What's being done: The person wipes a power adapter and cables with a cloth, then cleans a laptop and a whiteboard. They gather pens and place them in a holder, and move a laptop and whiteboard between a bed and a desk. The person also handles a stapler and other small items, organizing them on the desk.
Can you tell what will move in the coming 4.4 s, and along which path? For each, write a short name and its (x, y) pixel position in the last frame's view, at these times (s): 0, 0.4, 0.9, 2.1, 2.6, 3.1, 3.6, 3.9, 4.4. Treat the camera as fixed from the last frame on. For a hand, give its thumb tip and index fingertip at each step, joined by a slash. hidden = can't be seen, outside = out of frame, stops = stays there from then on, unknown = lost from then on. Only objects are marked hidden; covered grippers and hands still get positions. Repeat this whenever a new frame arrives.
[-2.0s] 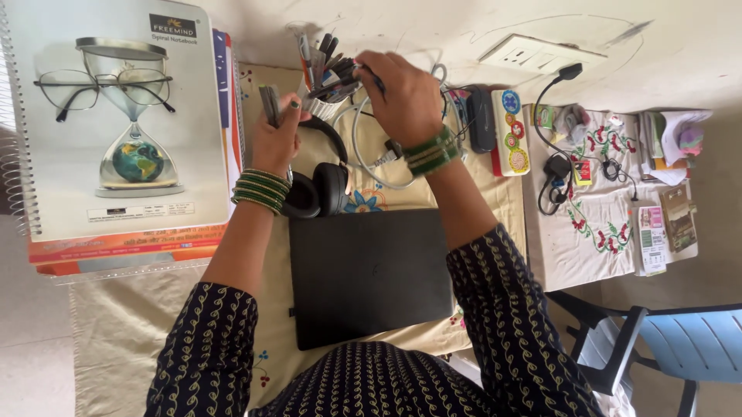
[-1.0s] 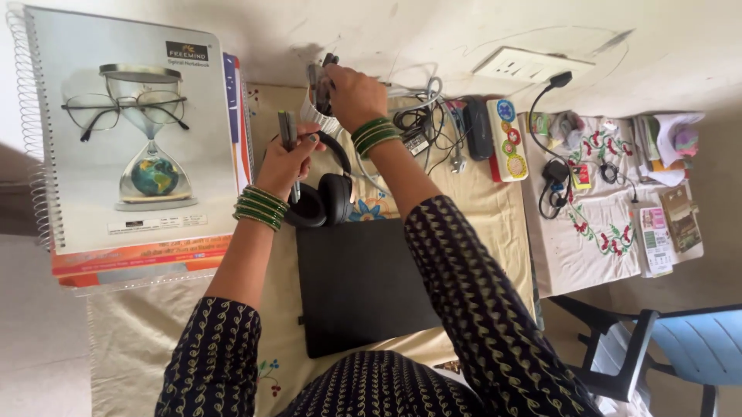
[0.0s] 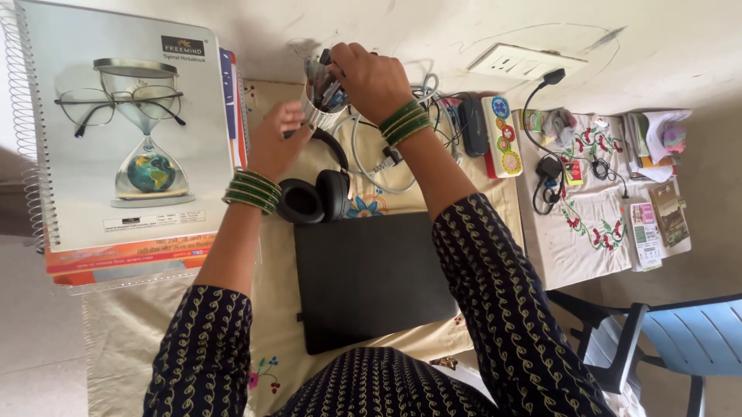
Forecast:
left hand: (309, 128)/(295, 104) (307, 137)/(300, 119) (313, 143)/(311, 128) outside outside outside outside outside outside
right hand: (331, 67)/(341, 61) (332, 79)/(328, 68) (334, 88)/(338, 54) outside outside outside outside outside outside

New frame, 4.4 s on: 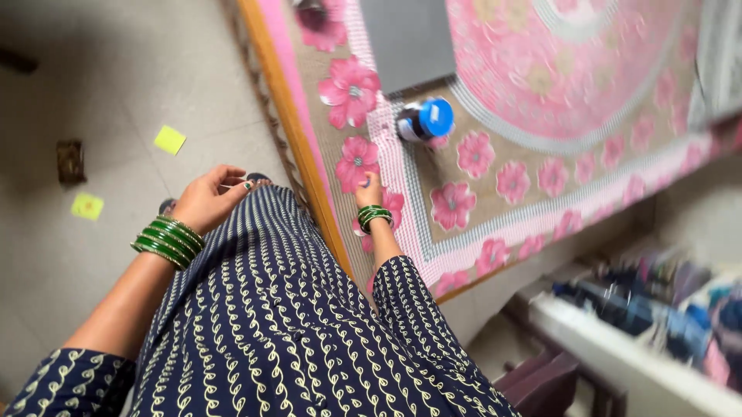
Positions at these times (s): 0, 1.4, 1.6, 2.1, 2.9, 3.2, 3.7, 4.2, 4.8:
left hand: (247, 186)/(242, 173) outside outside outside outside outside outside outside outside
right hand: (359, 182)/(364, 169) outside outside outside outside outside unknown

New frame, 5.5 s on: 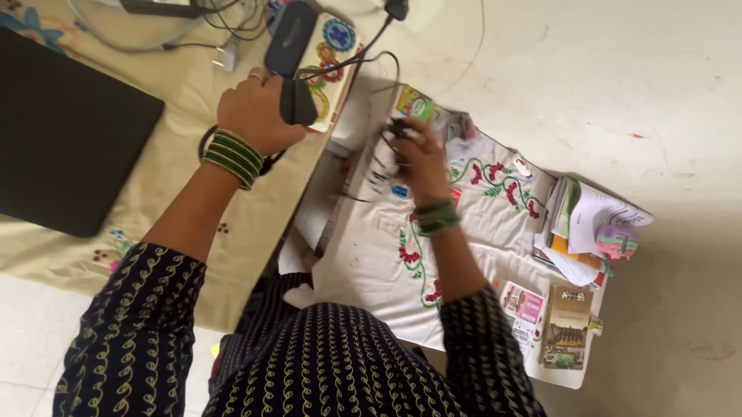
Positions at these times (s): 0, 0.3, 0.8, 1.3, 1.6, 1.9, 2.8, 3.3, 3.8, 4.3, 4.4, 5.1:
black power adapter with cable: (294, 102) (245, 88) (245, 100) (239, 108) stops
small green box: (415, 105) (415, 105) (415, 105) (415, 105) (415, 105) (415, 105) (415, 107) (410, 109) (396, 181) (373, 162) (363, 140) (334, 27)
left hand: (302, 129)/(281, 91) (249, 115)/(232, 75) (257, 115)/(228, 95) (248, 100)/(210, 75) (310, 165)/(301, 128) (307, 177)/(303, 141) (383, 221)/(379, 193) (358, 224)/(352, 201) (378, 208)/(370, 177) (354, 171)/(356, 161) (342, 148)/(346, 138) (313, 19)/(318, 5)
right hand: (401, 145)/(404, 125) (328, 119)/(326, 122) (289, 156)/(292, 159) (277, 140)/(277, 130) (286, 151)/(285, 146) (332, 178)/(330, 171) (418, 130)/(421, 116) (429, 116)/(425, 109) (412, 179)/(411, 171) (402, 201)/(402, 181) (401, 201)/(400, 185) (383, 202)/(382, 189)

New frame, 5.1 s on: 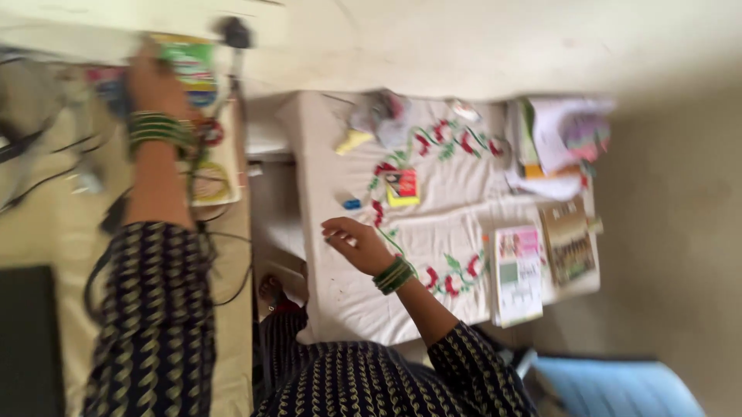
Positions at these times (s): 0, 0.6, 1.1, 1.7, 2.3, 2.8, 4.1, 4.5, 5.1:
red and yellow sticky note pack: (402, 188) (402, 188) (401, 188) (399, 187) (407, 271) outside outside outside outside
small blue sharpener: (351, 204) (351, 204) (351, 204) (350, 212) (351, 312) outside outside outside hidden
left hand: (160, 69)/(155, 50) (295, 165)/(292, 157) (364, 233)/(360, 218) (353, 219)/(344, 205) (354, 325)/(346, 304) outside outside outside outside
right hand: (332, 240)/(325, 226) (413, 215)/(413, 208) (406, 195)/(405, 170) (405, 195)/(409, 170) (415, 258)/(409, 244) outside outside outside outside

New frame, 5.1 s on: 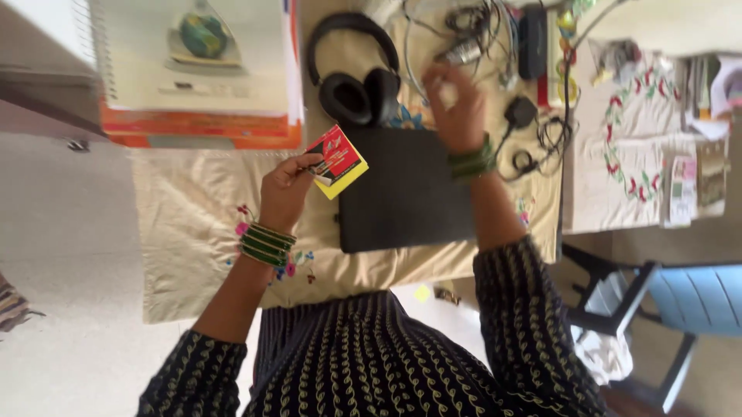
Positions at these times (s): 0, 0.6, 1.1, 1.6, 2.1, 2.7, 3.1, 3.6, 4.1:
red and yellow sticky note pack: (337, 161) (368, 270) (354, 289) (248, 99) (194, 20) hidden hidden hidden hidden
left hand: (314, 173)/(320, 158) (346, 277)/(356, 254) (315, 303)/(317, 280) (198, 208)/(200, 185) (251, 199)/(260, 185) (418, 333)/(422, 324) (478, 365)/(479, 356) (576, 315)/(574, 310) (614, 267)/(610, 263)
right hand: (432, 83)/(430, 75) (383, 266)/(378, 256) (375, 289)/(368, 275) (285, 118)/(280, 105) (294, 188)/(290, 180) (448, 380)/(445, 366) outside/(496, 406) (590, 367)/(586, 356) (623, 336)/(619, 328)

